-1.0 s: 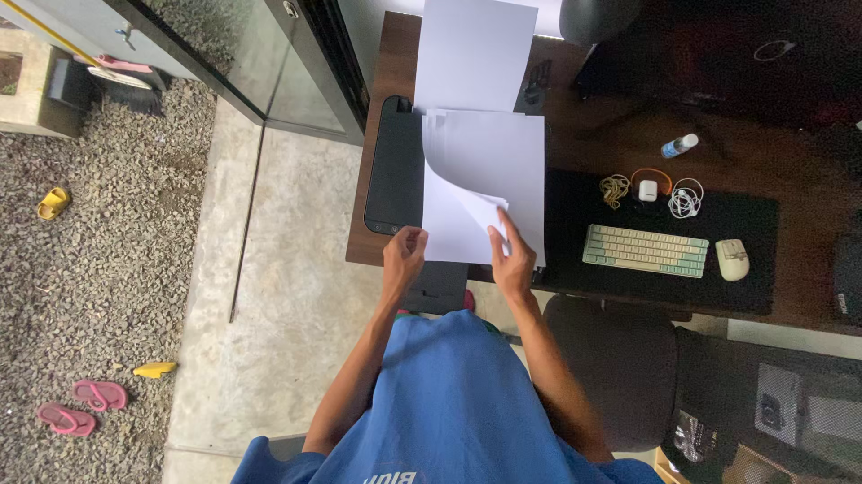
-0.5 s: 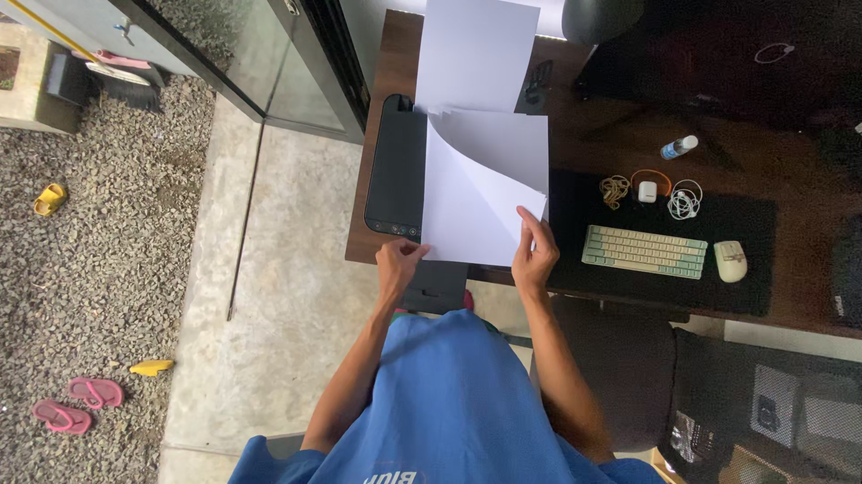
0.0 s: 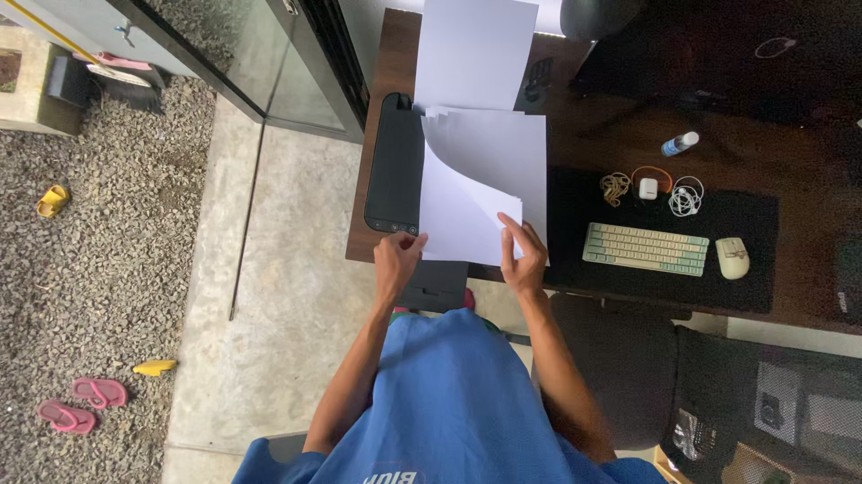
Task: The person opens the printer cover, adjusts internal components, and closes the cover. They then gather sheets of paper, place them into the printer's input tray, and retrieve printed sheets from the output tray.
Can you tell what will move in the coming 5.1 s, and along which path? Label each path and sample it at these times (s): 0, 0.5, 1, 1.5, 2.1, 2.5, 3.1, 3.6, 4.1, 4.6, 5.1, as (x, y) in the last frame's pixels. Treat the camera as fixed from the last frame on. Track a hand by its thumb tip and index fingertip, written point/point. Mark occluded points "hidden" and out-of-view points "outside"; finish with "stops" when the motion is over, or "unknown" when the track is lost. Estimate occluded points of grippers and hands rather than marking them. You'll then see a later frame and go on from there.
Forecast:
stack of white paper sheets: (482, 187) (485, 185) (488, 185) (488, 179) (467, 227) (468, 238) (464, 171) (470, 174) (463, 163) (507, 247) (622, 432)
left hand: (423, 236)/(417, 246) (428, 225)/(427, 230) (431, 246)/(429, 249) (416, 206)/(448, 216) (423, 230)/(422, 216) (436, 231)/(424, 215) (420, 182)/(402, 168) (423, 185)/(408, 168) (420, 183)/(406, 165) (453, 265)/(446, 245) (572, 402)/(578, 386)
right hand: (505, 229)/(501, 214) (500, 228)/(510, 209) (517, 222)/(514, 208) (485, 236)/(487, 220) (532, 241)/(514, 245) (502, 241)/(513, 222) (503, 197)/(520, 176) (500, 195)/(517, 179) (493, 197)/(514, 176) (541, 298)/(550, 293) (600, 478)/(603, 475)

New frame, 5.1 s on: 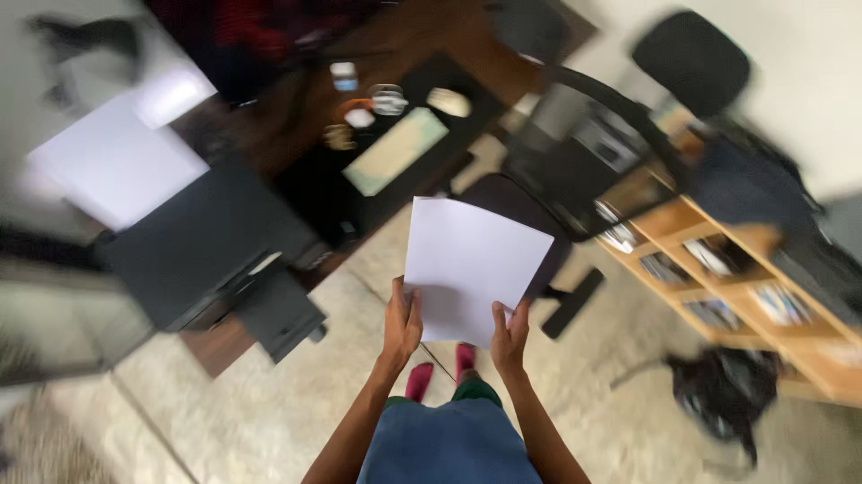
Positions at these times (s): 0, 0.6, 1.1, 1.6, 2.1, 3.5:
stack of white paper sheets: (467, 266) (823, 308) outside outside outside outside
left hand: (414, 290)/(411, 278) (752, 275)/(749, 262) outside outside outside outside
right hand: (498, 304)/(503, 300) (830, 363)/(848, 359) outside outside outside outside

